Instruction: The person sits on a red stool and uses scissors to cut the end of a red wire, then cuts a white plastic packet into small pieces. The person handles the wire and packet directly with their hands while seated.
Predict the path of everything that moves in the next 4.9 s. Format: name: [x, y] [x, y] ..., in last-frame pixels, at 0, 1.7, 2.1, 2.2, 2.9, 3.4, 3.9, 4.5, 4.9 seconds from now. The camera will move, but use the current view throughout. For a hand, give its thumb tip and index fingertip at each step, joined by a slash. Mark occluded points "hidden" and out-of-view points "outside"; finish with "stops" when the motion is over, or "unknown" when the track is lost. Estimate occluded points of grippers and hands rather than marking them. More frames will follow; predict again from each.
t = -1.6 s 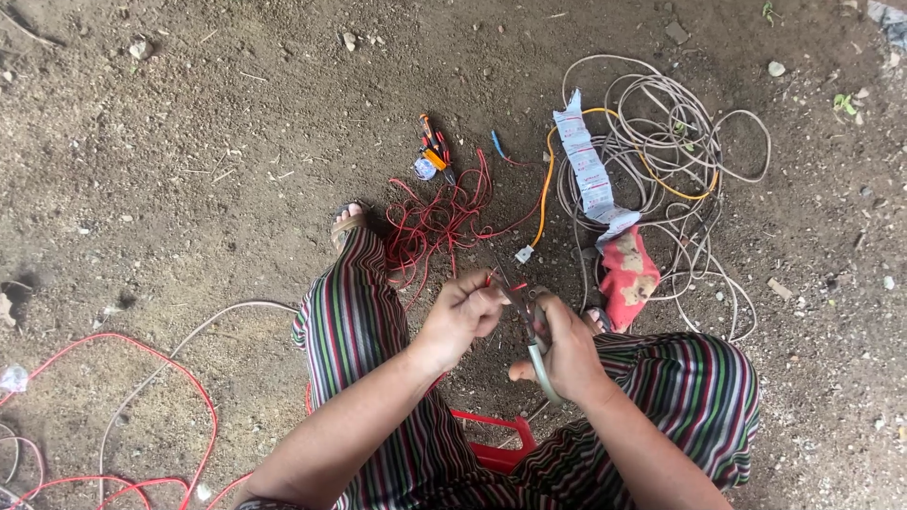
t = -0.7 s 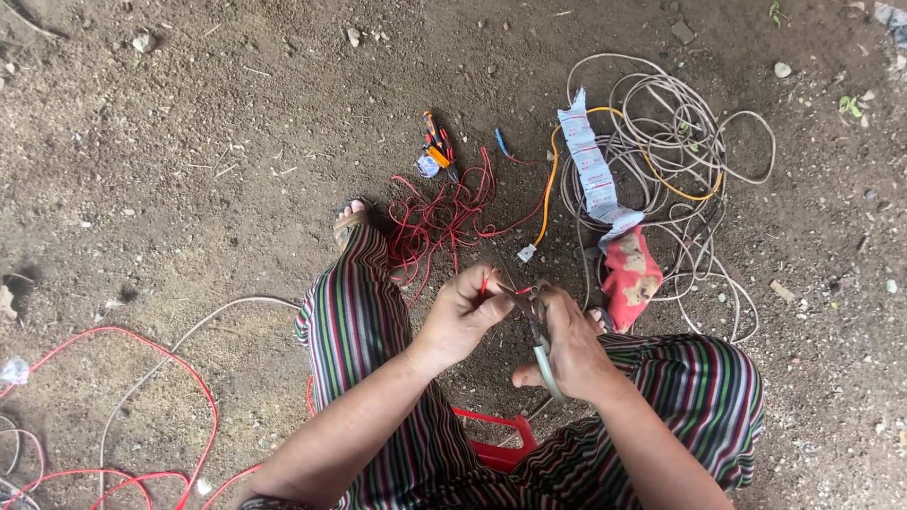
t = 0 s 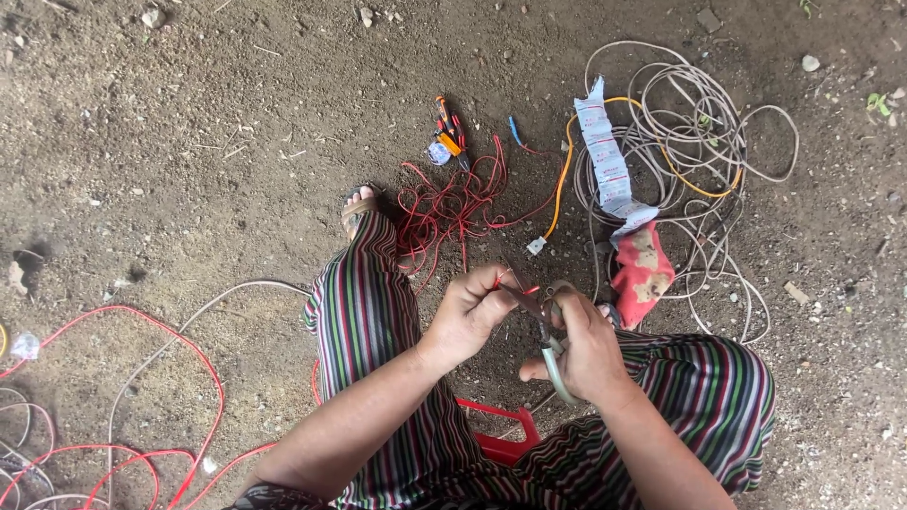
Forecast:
long red wire: [497, 285] [504, 295] [524, 315] [530, 323] [528, 321] [541, 360] [535, 383] [548, 409] [531, 383]
left hand: [521, 290]/[520, 301] [538, 303]/[537, 300] [559, 323]/[559, 319] [564, 330]/[563, 328] [541, 324]/[541, 321] [530, 352]/[535, 371] [533, 387]/[533, 394] [542, 421]/[523, 423] [528, 371]/[519, 375]

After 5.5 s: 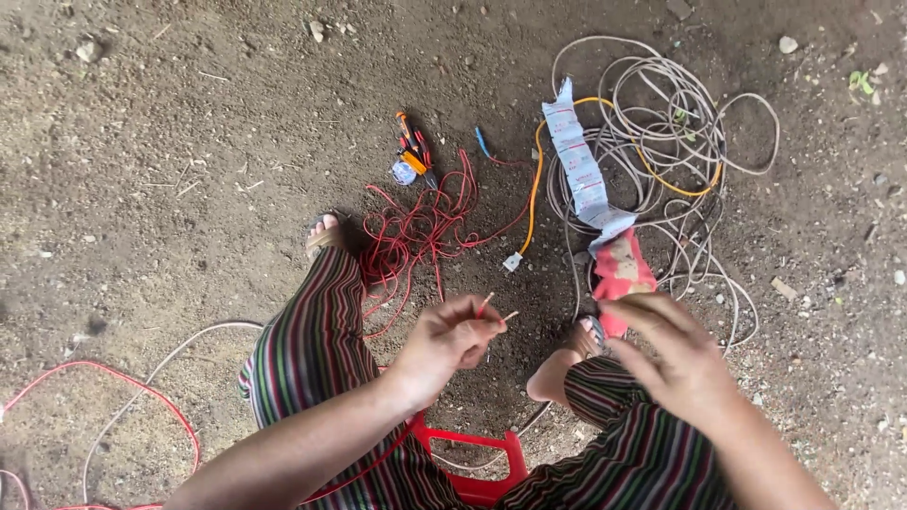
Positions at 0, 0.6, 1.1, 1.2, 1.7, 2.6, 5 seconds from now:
long red wire: [483, 310] [481, 319] [467, 321] [471, 329] [487, 338] [477, 326] [420, 305]
white plastic packet strip: [580, 163] [580, 163] [580, 163] [580, 163] [580, 163] [580, 163] [598, 131]
left hand: [491, 328]/[493, 334] [500, 330]/[500, 332] [490, 326]/[484, 328] [490, 330]/[484, 331] [489, 333]/[493, 340] [482, 324]/[485, 335] [453, 297]/[464, 276]
right hand: [605, 348]/[605, 309] [511, 322]/[510, 325] [503, 306]/[492, 290] [488, 316]/[481, 307] [563, 253]/[556, 262] [497, 309]/[495, 317] [627, 96]/[620, 96]

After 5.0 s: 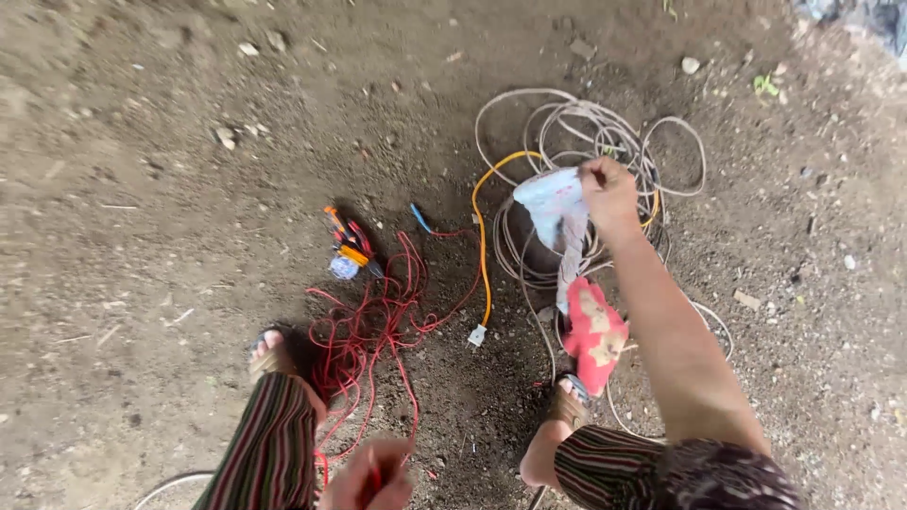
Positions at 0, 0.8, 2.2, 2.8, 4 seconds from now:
long red wire: [374, 479] outside stops
white plastic packet strip: [560, 210] outside outside outside outside
left hand: [409, 487]/[419, 454] outside outside outside outside
right hand: [586, 175]/[578, 175] outside outside outside [752, 468]/[749, 452]

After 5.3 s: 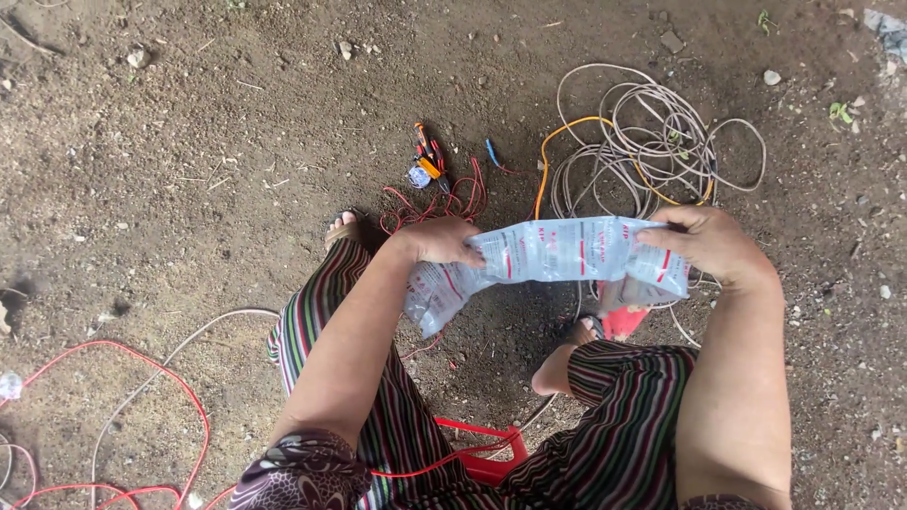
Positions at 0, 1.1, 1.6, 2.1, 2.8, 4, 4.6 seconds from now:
white plastic packet strip: [553, 252] [545, 305] [525, 303] [536, 305] [574, 285] [469, 308] [510, 284]
left hand: [480, 266]/[488, 257] [542, 293]/[531, 280] [548, 267]/[539, 282] [537, 275]/[528, 289] [539, 272]/[541, 258] [486, 276]/[495, 282] [505, 244]/[509, 266]
right hand: [640, 239]/[636, 230] [551, 268]/[546, 268] [543, 251]/[543, 261] [540, 260]/[538, 266] [547, 235]/[543, 224] [504, 277]/[501, 284] [516, 251]/[512, 265]

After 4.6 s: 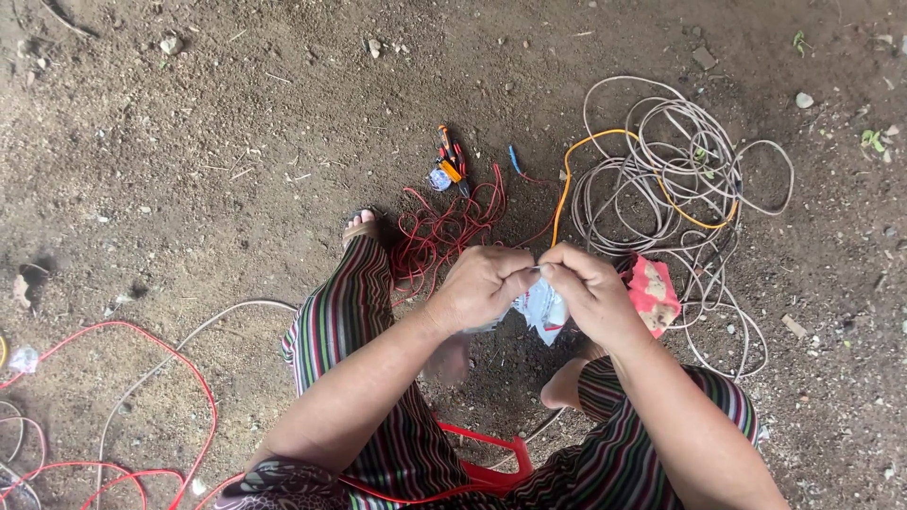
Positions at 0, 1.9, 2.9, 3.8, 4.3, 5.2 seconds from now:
scissors with pale green handles: hidden [678, 474] [608, 383] [603, 382] [592, 383] [566, 370]
white plastic packet strip: [536, 305] [509, 315] [523, 315] [519, 320] [507, 341] [487, 351]
left hand: [533, 263]/[535, 285] [526, 321]/[528, 290] [534, 325]/[538, 292] [535, 322]/[531, 274] [527, 335]/[548, 291] [518, 339]/[532, 308]
right hand: [544, 271]/[539, 285] [693, 484]/[648, 472] [618, 424]/[591, 402] [599, 418]/[587, 407] [588, 416]/[574, 401] [570, 397]/[556, 393]

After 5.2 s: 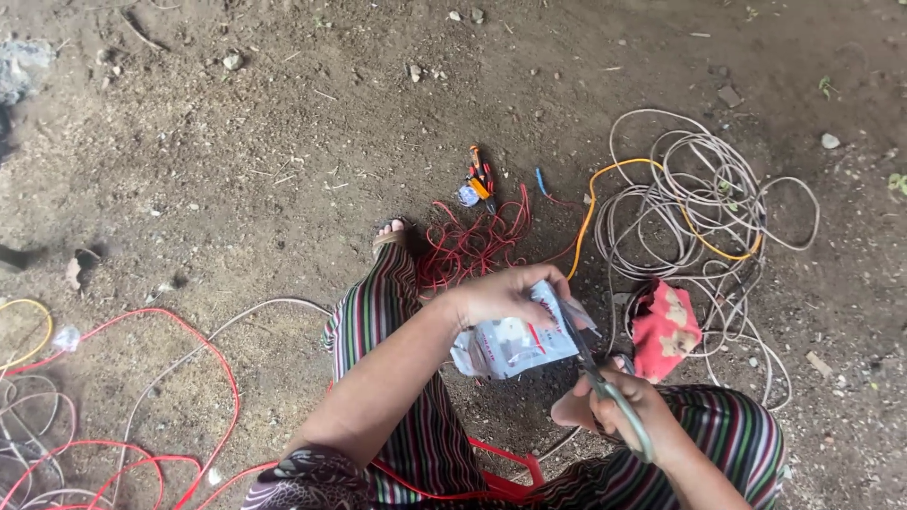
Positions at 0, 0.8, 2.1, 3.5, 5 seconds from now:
scissors with pale green handles: [592, 371] [666, 350] [592, 340] [652, 356] [585, 375]
white plastic packet strip: [522, 340] [517, 354] [553, 349] [536, 292] [537, 300]
left hand: [552, 330]/[566, 302] [545, 355]/[565, 324] [77, 489]/[93, 468] [540, 298]/[559, 264] [518, 317]/[548, 288]
right hand: [595, 397]/[581, 394] [605, 371]/[631, 358] [575, 344]/[584, 328] [650, 384]/[605, 348] [577, 404]/[566, 391]

